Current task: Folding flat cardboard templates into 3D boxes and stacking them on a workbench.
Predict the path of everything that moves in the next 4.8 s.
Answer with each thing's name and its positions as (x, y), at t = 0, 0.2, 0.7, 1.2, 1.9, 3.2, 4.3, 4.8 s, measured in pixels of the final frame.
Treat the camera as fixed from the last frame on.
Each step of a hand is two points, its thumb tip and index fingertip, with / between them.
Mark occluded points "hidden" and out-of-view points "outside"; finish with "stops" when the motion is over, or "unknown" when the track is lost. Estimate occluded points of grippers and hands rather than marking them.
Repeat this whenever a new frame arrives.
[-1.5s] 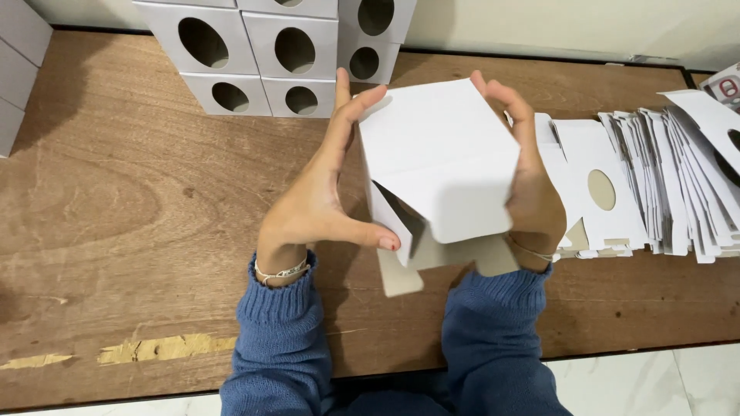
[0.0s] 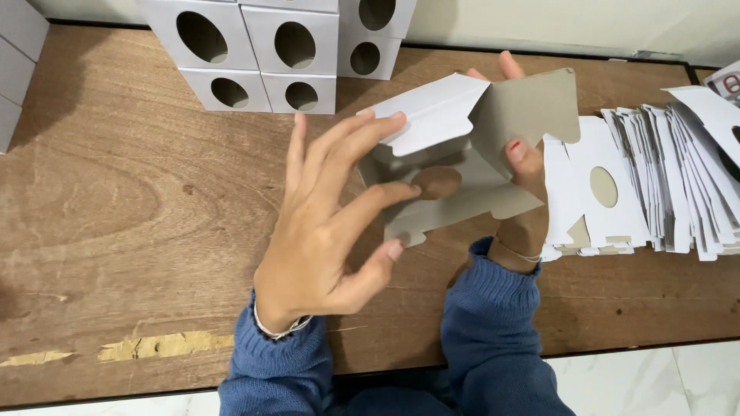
white cardboard box with oval window: (453, 162) (446, 159) (400, 140) (484, 78) (405, 126) (416, 94) (407, 134) (381, 129)
left hand: (407, 249)/(414, 199) (423, 238)/(380, 148) (356, 129)/(334, 118) (390, 157)/(389, 151) (409, 158)/(395, 126) (424, 167)/(412, 160) (415, 161)/(375, 186) (417, 177)/(384, 206)
right hand: (510, 143)/(507, 61) (509, 155)/(516, 62) (454, 193)/(474, 88) (517, 142)/(555, 95) (489, 183)/(429, 204) (467, 136)/(491, 145) (491, 137)/(521, 109) (465, 178)/(430, 159)

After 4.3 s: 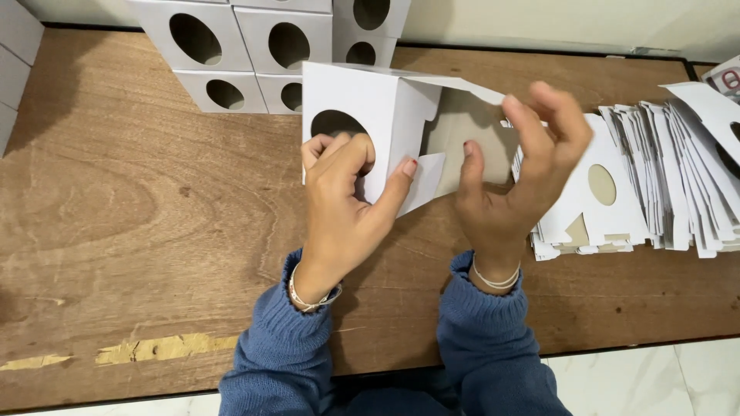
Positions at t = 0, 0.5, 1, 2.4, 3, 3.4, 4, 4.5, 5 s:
white cardboard box with oval window: (399, 133) (374, 128) (378, 131) (420, 153) (434, 153) (398, 110) (381, 99) (371, 81) (367, 79)
left hand: (408, 160)/(368, 186) (410, 177)/(376, 205) (385, 173)/(343, 195) (425, 216)/(378, 220) (416, 197)/(377, 200) (396, 170)/(409, 165) (391, 161)/(383, 136) (384, 149)/(379, 117) (380, 142)/(376, 116)
right hand: (484, 135)/(513, 107) (460, 176)/(424, 158) (541, 200)/(548, 157) (463, 222)/(530, 114) (478, 184)/(477, 106) (467, 145)/(464, 105) (388, 136)/(416, 108) (388, 111)/(404, 93) (389, 108)/(399, 92)

